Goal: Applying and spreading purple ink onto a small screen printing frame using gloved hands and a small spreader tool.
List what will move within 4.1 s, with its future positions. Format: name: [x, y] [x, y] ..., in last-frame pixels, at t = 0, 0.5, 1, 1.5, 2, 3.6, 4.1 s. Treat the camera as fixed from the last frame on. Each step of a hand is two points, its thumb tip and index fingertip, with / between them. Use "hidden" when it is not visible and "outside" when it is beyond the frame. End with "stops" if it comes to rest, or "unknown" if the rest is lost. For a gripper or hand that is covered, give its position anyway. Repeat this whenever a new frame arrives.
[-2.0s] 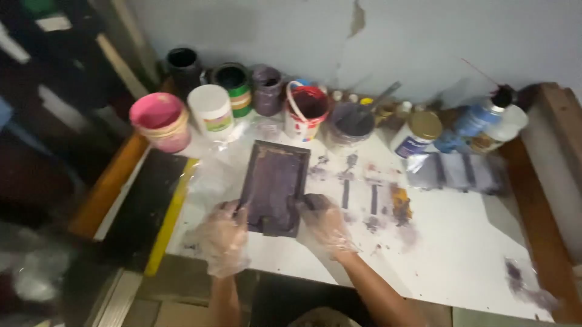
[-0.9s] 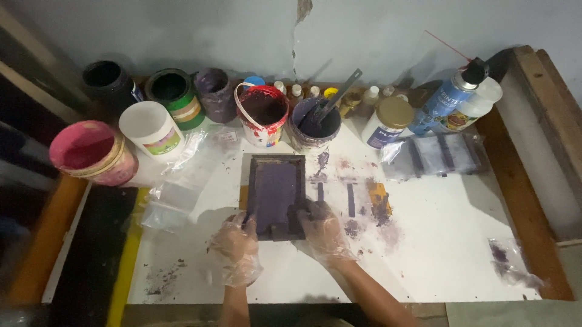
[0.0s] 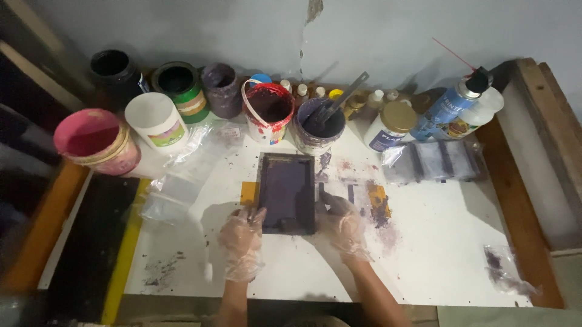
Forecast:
small dark ink spreader: [288, 224] [292, 222] [306, 201] [294, 218] [297, 205] [283, 196] [280, 195]
left hand: [264, 218]/[252, 214] [290, 242]/[259, 198] [286, 232]/[260, 199] [286, 229]/[260, 197] [274, 227]/[265, 202] [300, 231]/[257, 197] [299, 230]/[257, 199]
right hand: [318, 205]/[321, 197] [293, 228]/[292, 224] [298, 221]/[297, 218] [281, 224]/[286, 215] [294, 210]/[295, 202] [298, 196]/[295, 205] [287, 199]/[283, 197]

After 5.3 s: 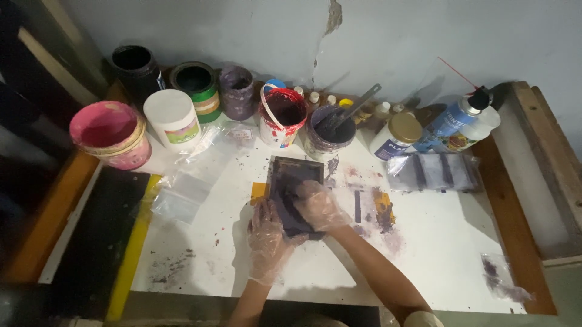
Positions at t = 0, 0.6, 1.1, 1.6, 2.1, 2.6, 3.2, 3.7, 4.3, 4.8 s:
small dark ink spreader: [293, 192] [295, 215] [298, 193] [292, 201] [306, 177] [301, 189] [294, 222] [305, 181] [302, 223] [299, 183]
right hand: [298, 192]/[294, 190] [298, 213]/[285, 206] [306, 194]/[305, 199] [295, 202]/[292, 197] [310, 172]/[301, 168] [312, 196]/[300, 188] [311, 226]/[307, 229] [309, 182]/[303, 179] [333, 223]/[328, 229] [304, 184]/[300, 177]

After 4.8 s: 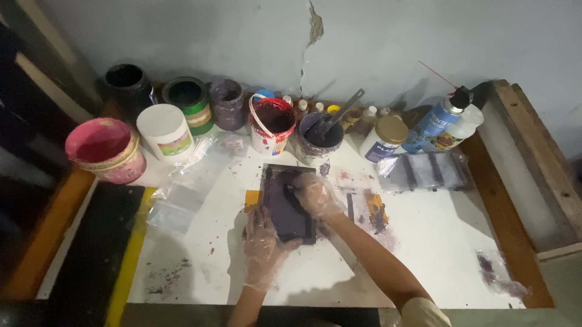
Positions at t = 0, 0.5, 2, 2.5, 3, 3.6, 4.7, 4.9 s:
small dark ink spreader: [292, 187] [298, 210] [290, 201] [299, 235] [307, 238] [314, 236] stops
left hand: [303, 241]/[263, 207] [303, 241]/[262, 208] [303, 240]/[263, 208] [292, 238]/[262, 209] [275, 224]/[250, 201] [270, 221]/[252, 220] [264, 220]/[254, 221] [262, 224]/[252, 221]
right hand: [296, 188]/[293, 182] [333, 221]/[297, 218] [295, 209]/[300, 210] [307, 231]/[307, 228] [308, 227]/[292, 235] [307, 217]/[310, 217] stops

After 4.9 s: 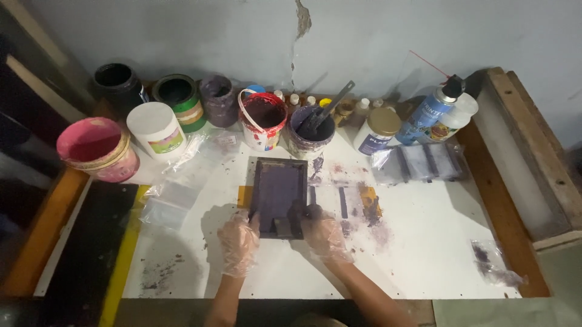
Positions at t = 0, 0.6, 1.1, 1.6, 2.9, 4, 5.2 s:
small screen printing frame: [278, 198] [277, 200] [272, 197] [249, 196] [116, 268] [99, 270] [85, 262]
clear plastic strip with purple stripes: [325, 198] [325, 198] [325, 198] [325, 198] [325, 198] [325, 198] [302, 203]
left hand: [256, 220]/[247, 217] [255, 214]/[241, 214] [251, 214]/[239, 211] [226, 220]/[216, 218] [77, 309]/[65, 312] [61, 309]/outside [253, 193]/[254, 185]
right hand: [305, 214]/[301, 213] [337, 199]/[348, 203] [383, 197]/[377, 197] [354, 209]/[357, 189] [154, 297]/[155, 291] [136, 291]/[142, 288] [336, 199]/[344, 183]

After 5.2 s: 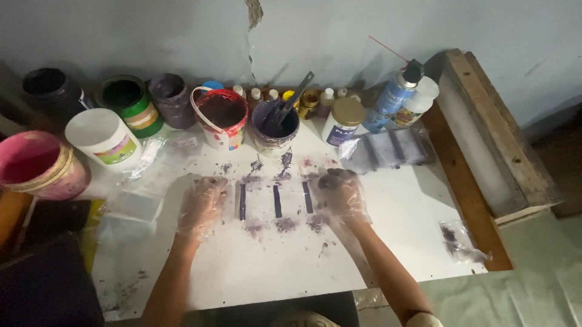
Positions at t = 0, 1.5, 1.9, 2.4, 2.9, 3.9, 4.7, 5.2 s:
clear plastic strip with purple stripes: [276, 201] [305, 193] [354, 178] [405, 147] [386, 154] [397, 148] stops
left hand: [225, 193]/[226, 185] [256, 183]/[246, 177] [299, 174]/[294, 166] [352, 144]/[348, 141] [345, 152]/[345, 145] [228, 193]/[222, 187] [147, 219]/[105, 221] [139, 220]/[105, 222]
right hand: [311, 194]/[318, 177] [355, 192]/[357, 192] [410, 183]/[410, 183] [478, 123]/[482, 116] [450, 144]/[444, 147] [330, 176]/[322, 166] [189, 141]/[200, 135] [165, 127]/[171, 122]

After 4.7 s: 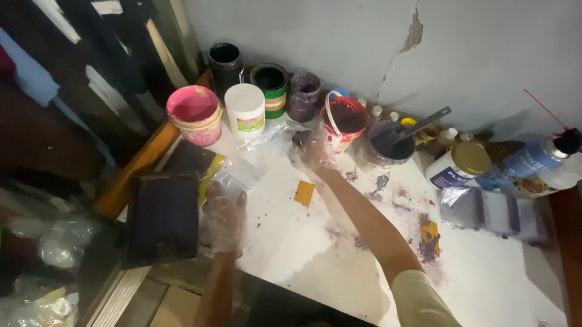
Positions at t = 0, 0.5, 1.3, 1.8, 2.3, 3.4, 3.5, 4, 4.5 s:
stack of clear plastic strips: [250, 165] [249, 164] [256, 164] [266, 161] [271, 154] stops
blank clear plastic strip: hidden hidden hidden hidden [300, 165] [294, 164] [295, 166] [343, 205] [360, 219]
left hand: [245, 192]/[216, 182] [240, 191]/[215, 183] [225, 177]/[220, 175] [245, 168]/[243, 159] [275, 173]/[273, 162] [270, 159]/[265, 163] [272, 162]/[268, 166] [324, 205]/[317, 203] [317, 209]/[313, 201]
right hand: [291, 139]/[301, 137] [280, 123]/[284, 120] [309, 136]/[312, 133] [291, 145]/[298, 137] [322, 157]/[326, 153] [325, 162]/[325, 169] [332, 164]/[332, 171] [364, 206]/[364, 205] [410, 231]/[409, 223]

